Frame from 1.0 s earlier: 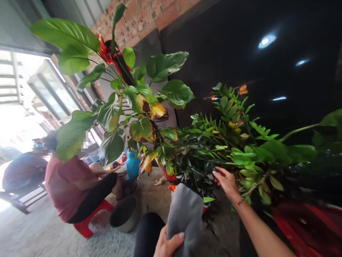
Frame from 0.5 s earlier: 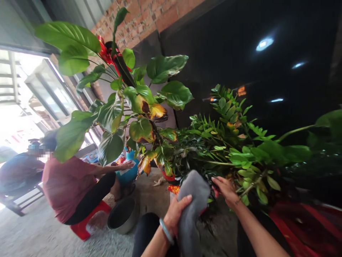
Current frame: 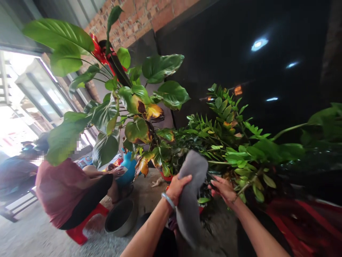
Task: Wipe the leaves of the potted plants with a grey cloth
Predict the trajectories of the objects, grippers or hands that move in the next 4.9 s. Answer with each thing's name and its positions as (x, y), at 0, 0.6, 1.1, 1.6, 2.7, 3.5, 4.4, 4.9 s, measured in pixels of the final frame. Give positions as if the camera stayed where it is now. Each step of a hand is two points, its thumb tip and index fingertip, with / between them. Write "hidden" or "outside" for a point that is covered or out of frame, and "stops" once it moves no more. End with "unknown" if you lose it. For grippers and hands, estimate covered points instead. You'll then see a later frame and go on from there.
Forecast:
grey cloth: (191, 191) (189, 203) (188, 202) (178, 207) (175, 181) (190, 191) (187, 212) (179, 209)
left hand: (194, 175)/(192, 176) (198, 190)/(196, 187) (197, 186)/(196, 184) (181, 189)/(180, 193) (176, 175)/(175, 175) (191, 185)/(192, 181) (192, 204)/(191, 199) (181, 185)/(179, 188)
right hand: (207, 181)/(208, 180) (211, 183)/(213, 182) (211, 183)/(217, 183) (210, 182)/(214, 183) (211, 178)/(212, 174) stops

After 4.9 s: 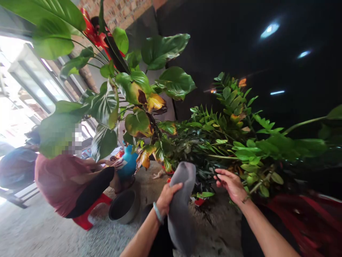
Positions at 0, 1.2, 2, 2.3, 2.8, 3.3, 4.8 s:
grey cloth: (182, 203) (189, 200) (188, 201) (168, 165) (183, 178) (188, 169) (179, 190)
left hand: (183, 179)/(181, 182) (191, 183)/(188, 184) (187, 180)/(185, 183) (168, 158)/(168, 159) (185, 170)/(184, 169) (192, 161)/(192, 159) (188, 179)/(188, 176)
right hand: (215, 175)/(216, 171) (206, 169)/(204, 173) (206, 175)/(208, 178) stops

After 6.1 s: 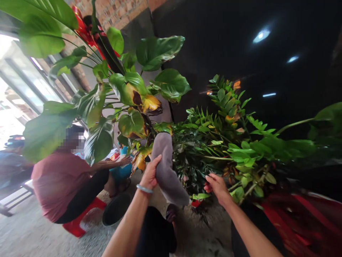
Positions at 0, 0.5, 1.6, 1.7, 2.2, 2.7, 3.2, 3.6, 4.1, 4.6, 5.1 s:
grey cloth: (167, 170) (166, 172) (181, 151) (187, 167) (189, 164) (183, 165) (166, 168) (163, 179) (165, 192) (175, 206) (177, 192)
left hand: (166, 158)/(166, 160) (164, 161)/(165, 162) (182, 148)/(181, 148) (188, 164)/(186, 164) (189, 160)/(187, 160) (185, 160)/(183, 160) (167, 160)/(166, 163) (163, 166)/(165, 166) (167, 176)/(168, 176) (181, 191)/(183, 189) (189, 176)/(187, 174)

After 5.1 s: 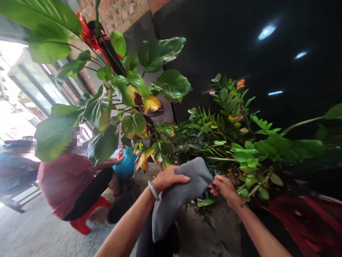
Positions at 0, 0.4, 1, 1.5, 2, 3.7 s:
grey cloth: (179, 191) (189, 176) (183, 192) (194, 209) (200, 212) (212, 174)
left hand: (191, 176)/(189, 174) (195, 168)/(191, 167) (196, 179)/(194, 178) (191, 188)/(190, 187) (196, 197)/(194, 200) unknown
right hand: (209, 178)/(213, 184) (208, 176)/(213, 182) (211, 176)/(214, 181) (206, 191)/(206, 185) (196, 222)/(196, 208) (208, 175)/(210, 172)

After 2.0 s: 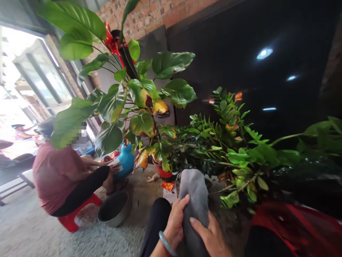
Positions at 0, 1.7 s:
grey cloth: (194, 208) (209, 174)
right hand: (191, 217)/(191, 207) (205, 174)/(206, 173)

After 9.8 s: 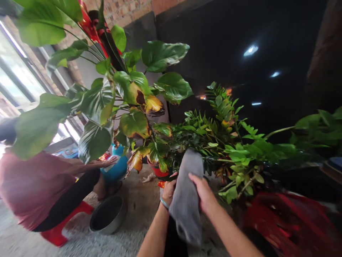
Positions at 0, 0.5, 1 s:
right hand: (188, 175)/(188, 176) (179, 180)/(179, 181) (185, 183)/(186, 186)

